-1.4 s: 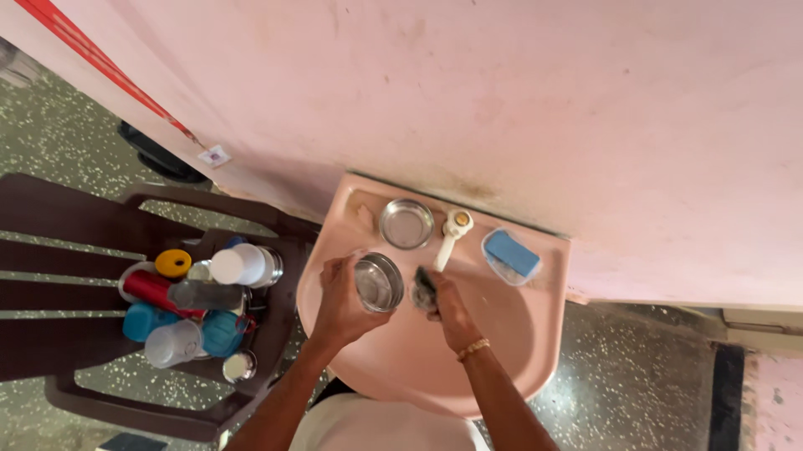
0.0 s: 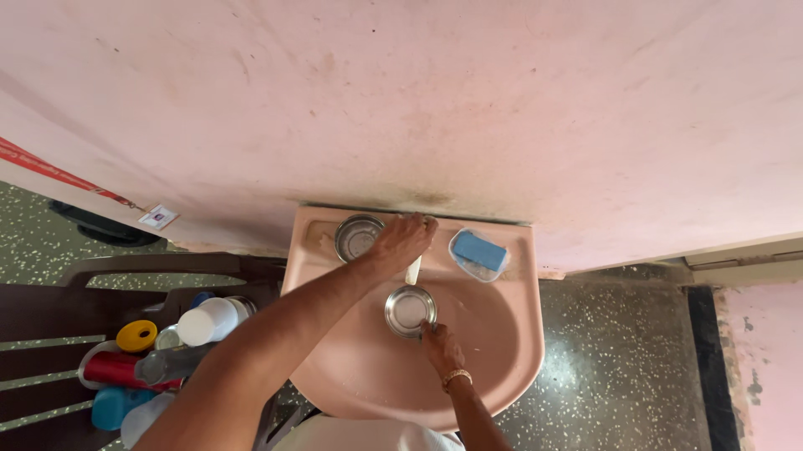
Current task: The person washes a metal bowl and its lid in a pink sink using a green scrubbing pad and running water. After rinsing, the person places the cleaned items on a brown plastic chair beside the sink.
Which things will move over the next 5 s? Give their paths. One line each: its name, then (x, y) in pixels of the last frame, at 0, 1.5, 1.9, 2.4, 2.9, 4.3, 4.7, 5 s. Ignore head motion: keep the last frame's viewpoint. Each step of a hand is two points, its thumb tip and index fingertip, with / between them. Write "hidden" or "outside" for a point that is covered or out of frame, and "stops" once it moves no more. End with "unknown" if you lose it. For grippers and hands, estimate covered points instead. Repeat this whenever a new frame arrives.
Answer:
green scrubbing pad: (427, 330) (429, 340) (427, 316) (407, 321) (386, 328) (415, 315) (408, 337) (404, 342)
left hand: (421, 243)/(423, 220) (420, 311)/(396, 299) (391, 286)/(416, 291) (395, 294)/(420, 305) (389, 292)/(416, 303) (410, 294)/(434, 304) (401, 300)/(430, 304) (396, 300)/(426, 307)
right hand: (423, 320)/(427, 334) (428, 327)/(430, 344) (430, 327)/(428, 312) (415, 347)/(403, 313) (405, 357)/(375, 335) (438, 356)/(414, 321) (439, 369)/(404, 337) (439, 374)/(402, 342)

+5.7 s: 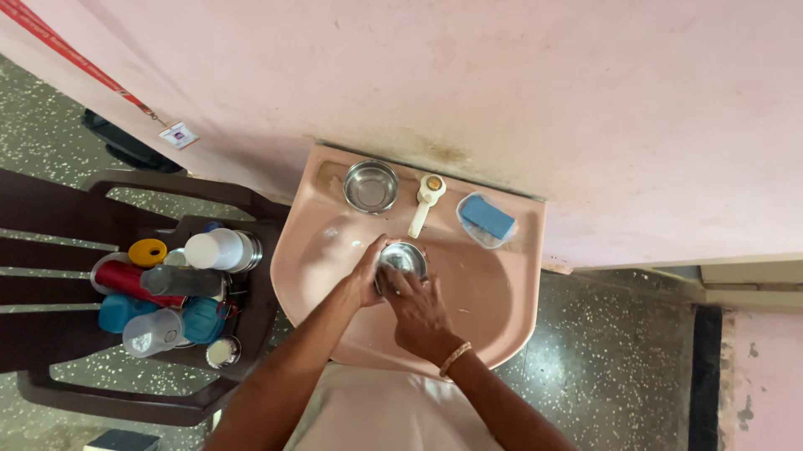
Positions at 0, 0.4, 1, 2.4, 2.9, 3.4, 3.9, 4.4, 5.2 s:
shallow round steel lid: (401, 266) (400, 269) (397, 264) (402, 271) (423, 255) (425, 268) (410, 265) (399, 264) (403, 262)
green scrubbing pad: (389, 276) (399, 261) (393, 258) (400, 266) (414, 262) (418, 274) (413, 283) (397, 282) (411, 258)
left hand: (397, 239)/(424, 253) (398, 239)/(421, 259) (397, 234)/(420, 254) (406, 237)/(428, 254) (416, 232)/(437, 244) (411, 237)/(433, 252) (397, 236)/(423, 245) (380, 239)/(410, 251) (400, 228)/(421, 242)
right hand: (410, 317)/(388, 276) (411, 309)/(396, 264) (405, 305)/(388, 262) (419, 301)/(402, 271) (415, 267)/(422, 243) (415, 308)/(417, 268) (415, 307)/(412, 285) (392, 308)/(397, 277) (423, 298)/(418, 256)

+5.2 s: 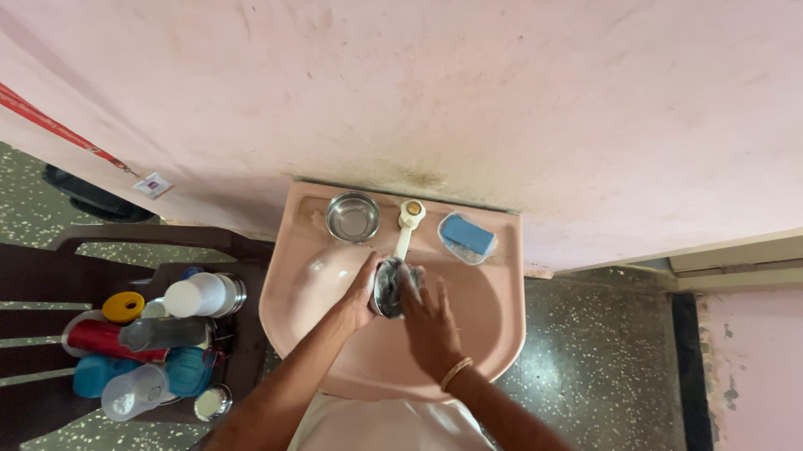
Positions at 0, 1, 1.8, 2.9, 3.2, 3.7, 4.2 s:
shallow round steel lid: (391, 288) (399, 308) (397, 289) (389, 301) (393, 301) (391, 300) (385, 302)
green scrubbing pad: (399, 283) (416, 283) (403, 289) (394, 285) (399, 286) (397, 282) (390, 281)
left hand: (385, 255)/(407, 266) (383, 270)/(422, 278) (379, 251)/(413, 259) (383, 257)/(411, 269) (384, 258)/(406, 273) stops
right hand: (414, 322)/(406, 281) (429, 292)/(423, 278) (412, 319)/(414, 277) (403, 305)/(393, 270) (408, 300)/(407, 268) (404, 301)/(406, 268) (401, 301)/(393, 272)

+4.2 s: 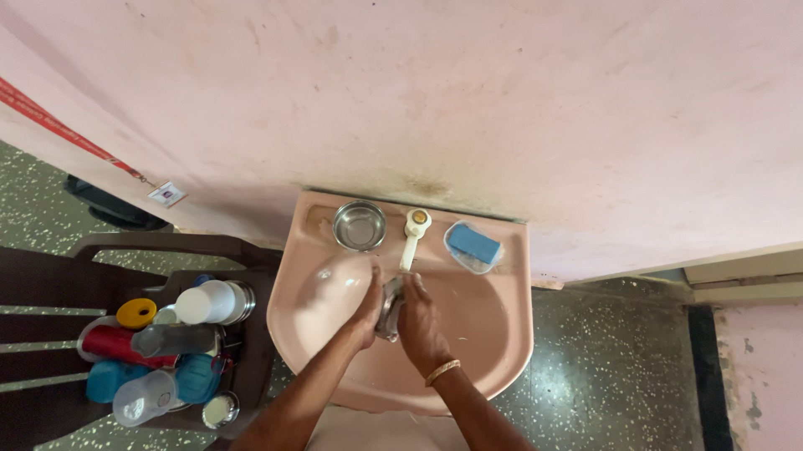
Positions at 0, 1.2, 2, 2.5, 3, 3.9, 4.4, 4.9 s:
shallow round steel lid: (390, 311) (391, 317) (393, 299) (400, 322) (410, 307) (413, 294) (411, 331) (405, 301)
green scrubbing pad: (395, 289) (398, 305) (402, 294) (428, 293) (439, 300) (441, 281) (424, 296) (433, 304)
left hand: (376, 264)/(407, 285) (391, 276)/(407, 302) (382, 274)/(394, 301) (410, 285)/(415, 282) (395, 278)/(401, 276) (396, 264)/(400, 267) (403, 294)/(405, 295) (380, 276)/(387, 283)
right hand: (406, 309)/(399, 281) (399, 322)/(398, 296) (400, 303)/(404, 281) (414, 291)/(420, 296) (429, 298)/(434, 298) (430, 275)/(440, 267) (415, 297)/(424, 291) (421, 298)/(430, 304)

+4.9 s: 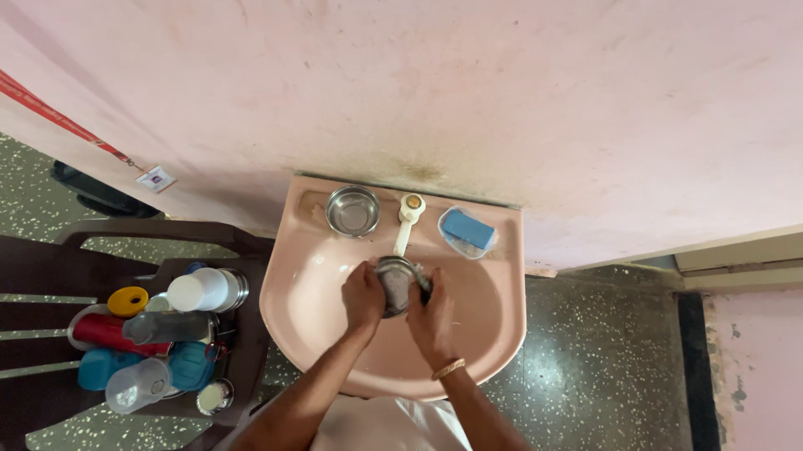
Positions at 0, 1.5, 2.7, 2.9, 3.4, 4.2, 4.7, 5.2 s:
shallow round steel lid: (397, 286) (390, 278) (383, 276) (381, 285) (378, 273) (387, 274) (385, 279) (380, 285)
green scrubbing pad: (424, 288) (416, 284) (366, 285) (393, 262) (362, 290) (372, 295) (396, 275) (382, 279)
left hand: (372, 260)/(378, 268) (373, 253)/(378, 268) (357, 244)/(395, 241) (367, 246)/(406, 242) (353, 239)/(387, 237) (372, 236)/(404, 236) (373, 240)/(408, 242) (373, 256)/(402, 259)
right hand: (413, 283)/(422, 288) (405, 282)/(414, 267) (353, 321)/(371, 271) (382, 290)/(396, 260) (357, 313)/(372, 271) (364, 322)/(381, 278) (384, 304)/(406, 260) (375, 293)/(387, 258)

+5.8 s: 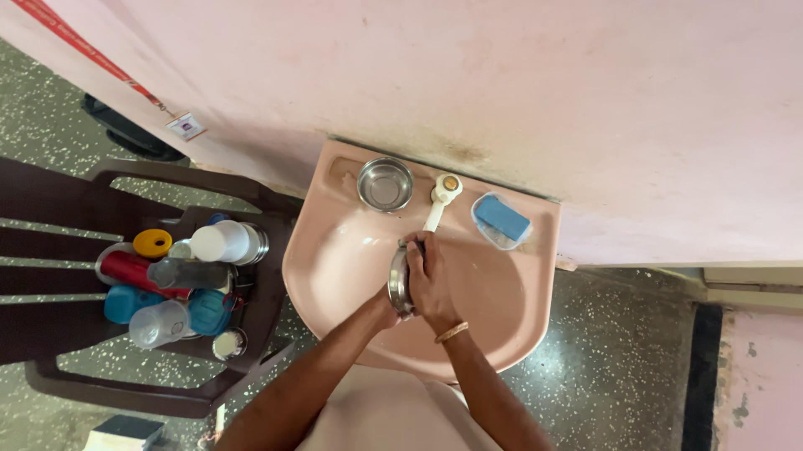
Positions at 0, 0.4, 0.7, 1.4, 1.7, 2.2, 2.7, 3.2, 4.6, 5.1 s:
shallow round steel lid: (400, 278) (408, 285) (414, 290) (412, 296) (411, 269) (410, 271) (413, 280) (404, 274) (370, 284) (378, 286)
green scrubbing pad: (418, 249) (426, 251) (432, 253) (446, 256) (408, 281) (411, 282) (459, 220) hidden (408, 264) (410, 266)
left hand: (422, 262)/(424, 280) (425, 293)/(421, 307) (430, 272)/(431, 283) (393, 257)/(427, 268) (397, 234)/(427, 246) (401, 244)/(422, 251) (408, 250)/(419, 252) (392, 252)/(405, 243) (367, 257)/(373, 253) (376, 259)/(382, 256)
right hand: (412, 249)/(406, 245) (385, 297)/(398, 294) (431, 246)/(437, 272) (435, 263)/(434, 243) (396, 316)/(397, 288) (419, 297)/(418, 288) (437, 215)/(459, 209) (443, 198)/(443, 181) (395, 253)/(392, 253) (405, 236)/(409, 254)

